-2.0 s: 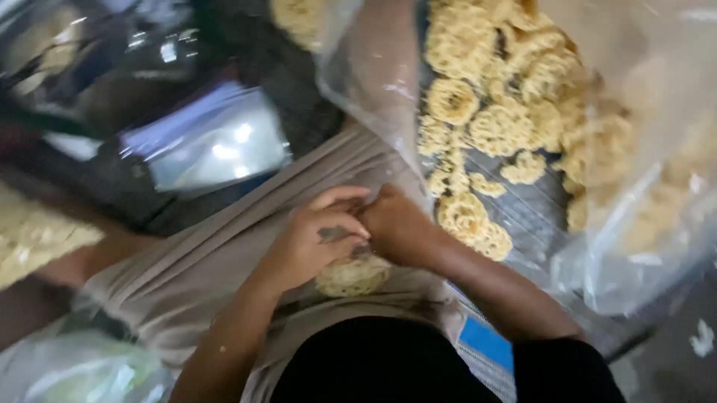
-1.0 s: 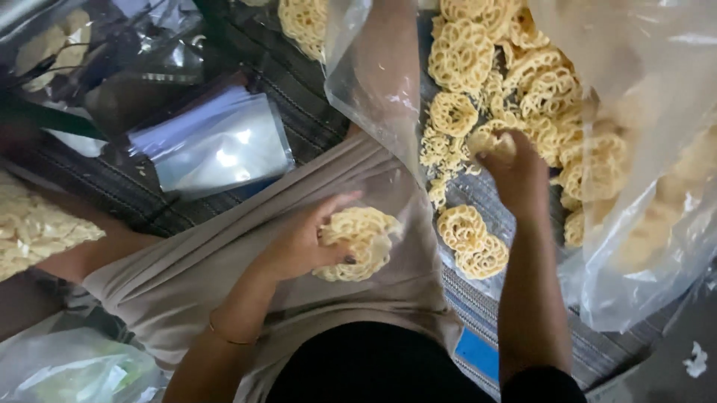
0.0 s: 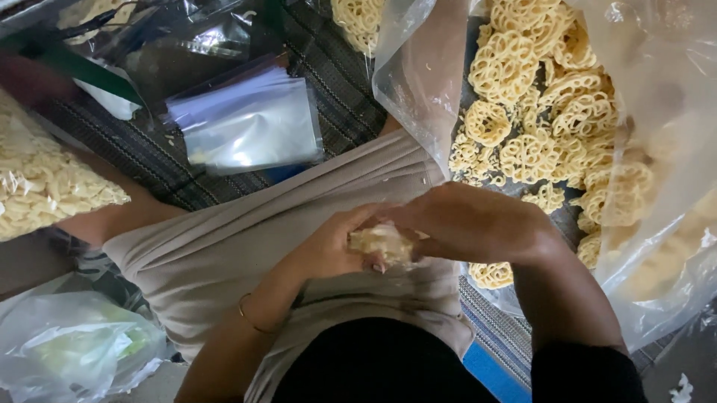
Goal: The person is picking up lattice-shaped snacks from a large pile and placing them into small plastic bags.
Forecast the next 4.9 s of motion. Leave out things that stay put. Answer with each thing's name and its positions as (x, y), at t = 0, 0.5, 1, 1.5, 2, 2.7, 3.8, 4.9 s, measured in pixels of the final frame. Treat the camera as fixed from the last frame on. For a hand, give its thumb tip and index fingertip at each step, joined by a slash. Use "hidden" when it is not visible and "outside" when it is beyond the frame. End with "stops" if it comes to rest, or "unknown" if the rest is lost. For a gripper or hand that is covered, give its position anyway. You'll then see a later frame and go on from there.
small clear plastic bag: (383, 246) (372, 250) (303, 194) (258, 158) (230, 126) (153, 66) (140, 57) (162, 189)
left hand: (387, 270)/(395, 204) (364, 249)/(374, 208) (267, 204)/(262, 195) (196, 156)/(215, 155) (164, 135)/(159, 131) (33, 27)/(43, 32) (23, 23)/(28, 26) (53, 180)/(19, 171)
right hand: (411, 254)/(405, 243) (470, 191)/(441, 191) (367, 201)/(366, 204) (326, 106)/(308, 126) (277, 74)/(278, 76) outside outside (302, 143)/(301, 87)

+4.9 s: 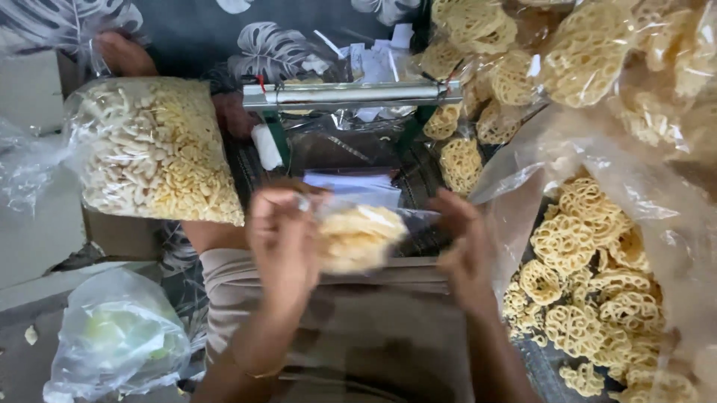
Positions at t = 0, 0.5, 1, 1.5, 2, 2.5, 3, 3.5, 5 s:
small clear plastic bag: (361, 236) (420, 281) hidden hidden hidden hidden hidden hidden hidden
small clear plastic bag: hidden hidden hidden hidden (459, 284) (459, 315) (476, 328) (490, 300) (493, 237)
large yellow lattice snack: (562, 243) (562, 243) (562, 243) (562, 243) (562, 243) (562, 243) (562, 243) (596, 237) (461, 221)
left hand: (305, 205)/(299, 195) (416, 283)/(417, 244) (371, 213)/(367, 207) (375, 210)/(375, 216) (436, 235)/(437, 219) (467, 278)/(464, 288) (459, 293)/(464, 292) (480, 277)/(483, 275) (473, 291)/(485, 277)
right hand: (440, 241)/(449, 206) (434, 314)/(438, 260) (708, 214)/(689, 143) (476, 248)/(484, 216) (484, 258)/(524, 232) (484, 385)/(485, 331) (554, 284)/(557, 287) (611, 266)/(646, 257) (543, 280)/(575, 277)

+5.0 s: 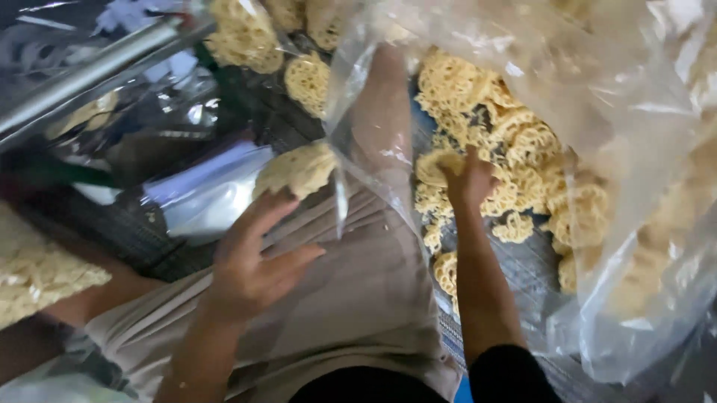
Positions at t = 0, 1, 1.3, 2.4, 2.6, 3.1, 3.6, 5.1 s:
small clear plastic bag: (305, 185) (300, 270) (296, 268) (251, 236) (234, 244) (226, 255) (187, 251) (116, 151)
large yellow lattice snack: (296, 171) hidden hidden hidden hidden hidden hidden (171, 168)
small round lattice snack: (439, 168) (309, 257) (308, 257) hidden hidden hidden hidden (125, 127)
left hand: (311, 253)/(313, 233) (311, 292)/(305, 288) (308, 289)/(305, 284) (231, 258)/(235, 249) (205, 260)/(218, 259) (184, 263)/(191, 259) (141, 253)/(137, 261) (10, 135)/(24, 137)
right hand: (443, 167)/(469, 149) (315, 270)/(308, 268) (311, 287)/(295, 265) (270, 220)/(278, 191) (257, 221)/(249, 213) (255, 234)/(254, 232) (239, 193)/(239, 206) (134, 70)/(144, 78)

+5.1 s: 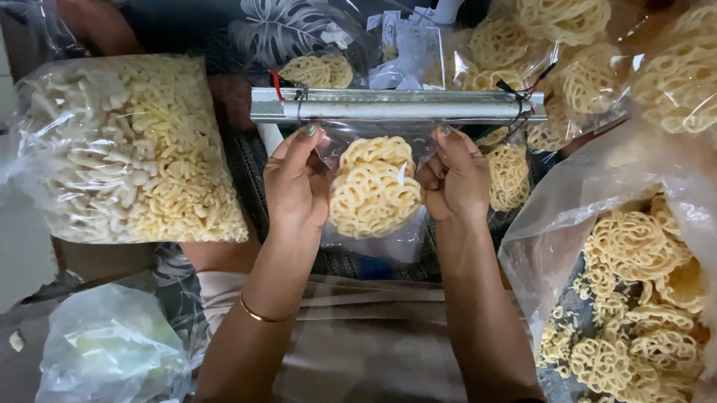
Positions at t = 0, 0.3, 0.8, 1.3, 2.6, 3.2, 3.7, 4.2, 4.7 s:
small clear plastic bag: (375, 185) (375, 185) (396, 276) (617, 308) hidden hidden hidden hidden hidden
small clear plastic bag: hidden hidden hidden hidden outside (519, 401) outside outside outside
yellow lattice snack: (603, 363) (603, 363) (603, 363) (603, 363) (603, 363) (603, 363) (603, 363) (592, 363) (552, 320)
left hand: (316, 130)/(316, 132) (314, 131)/(315, 132) (371, 304)/(373, 323) (389, 245)/(389, 222) outside (509, 359)/(504, 350) (517, 402)/(520, 400) (515, 384)/(516, 383) (543, 392)/(554, 394)
right hand: (439, 131)/(438, 138) (439, 131)/(438, 137) (438, 274)/(417, 271) (703, 367)/(679, 287) outside/(448, 314) (548, 402)/(572, 382) outside (594, 382)/(669, 375) (640, 378)/(676, 370)

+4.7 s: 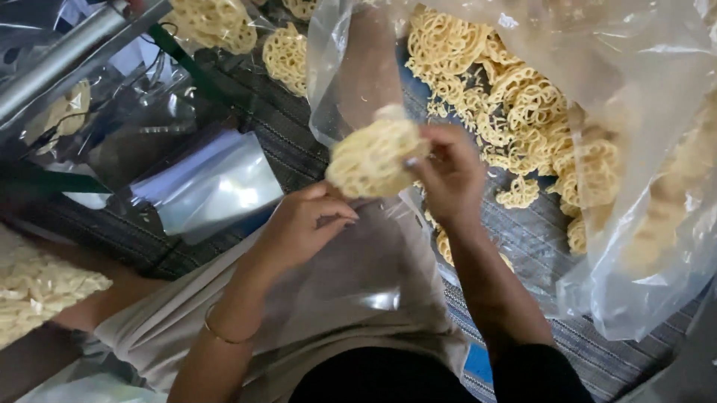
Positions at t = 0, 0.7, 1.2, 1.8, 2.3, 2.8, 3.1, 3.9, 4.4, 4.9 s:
small clear plastic bag: (370, 257) (367, 209) (373, 236) (360, 248) (348, 236) (335, 235) (241, 277) (166, 210) (96, 186) (89, 174)
yellow lattice snack: (375, 158) (357, 198) (370, 238) hidden hidden hidden hidden hidden hidden hidden
round yellow lattice snack: (445, 245) (460, 246) (489, 142) (366, 236) (349, 231) (339, 234) (249, 276) (174, 207) (104, 182) (96, 169)
left hand: (346, 224)/(354, 219) (332, 217)/(342, 222) (351, 237)/(358, 240) (356, 247)/(362, 247) (328, 224)/(308, 179) (302, 256)/(301, 247) (194, 302)/(198, 306) (104, 238)/(106, 240) outside outside
right hand: (410, 155)/(423, 128) (447, 277)/(459, 217) (478, 166)/(518, 149) (371, 244)/(362, 230) (383, 205)/(376, 200) (377, 235)/(374, 239) (304, 269)/(303, 277) (210, 175)/(209, 177) (100, 97)/(113, 102) (82, 82)/(95, 89)

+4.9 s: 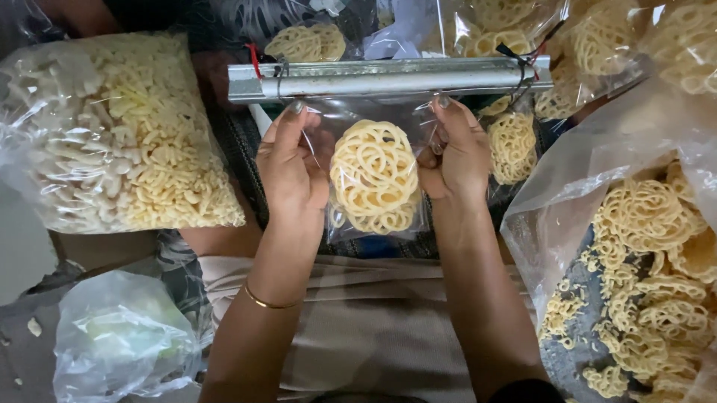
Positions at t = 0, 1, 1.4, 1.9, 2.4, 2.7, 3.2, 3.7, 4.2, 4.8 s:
small clear plastic bag: (374, 174) (395, 323) (638, 268) hidden hidden hidden hidden hidden hidden hidden
small clear plastic bag: hidden hidden hidden hidden (501, 372) (509, 348) outside (517, 397) (491, 391) outside
round yellow lattice snack: (374, 168) (387, 327) (634, 266) hidden hidden hidden hidden hidden hidden hidden
large yellow lattice snack: (645, 214) (645, 214) (645, 214) (645, 214) (645, 214) (645, 214) (645, 214) (632, 222) (616, 305) (631, 317)
left hand: (304, 109)/(303, 113) (345, 308)/(335, 333) (401, 222)/(396, 203) (392, 214)/(391, 210) outside/(481, 381) (498, 322)/(487, 284) (566, 390)/(605, 375) (521, 355)/(529, 348) (492, 351)/(492, 345) (532, 377)/(542, 377)
right hand: (437, 105)/(435, 113) (483, 247)/(495, 239) outside/(716, 204) (539, 285)/(543, 249) (499, 336)/(527, 273) (556, 366)/(593, 329) outside (659, 230)/(691, 250) (647, 324)/(680, 315) (657, 362)/(701, 371)

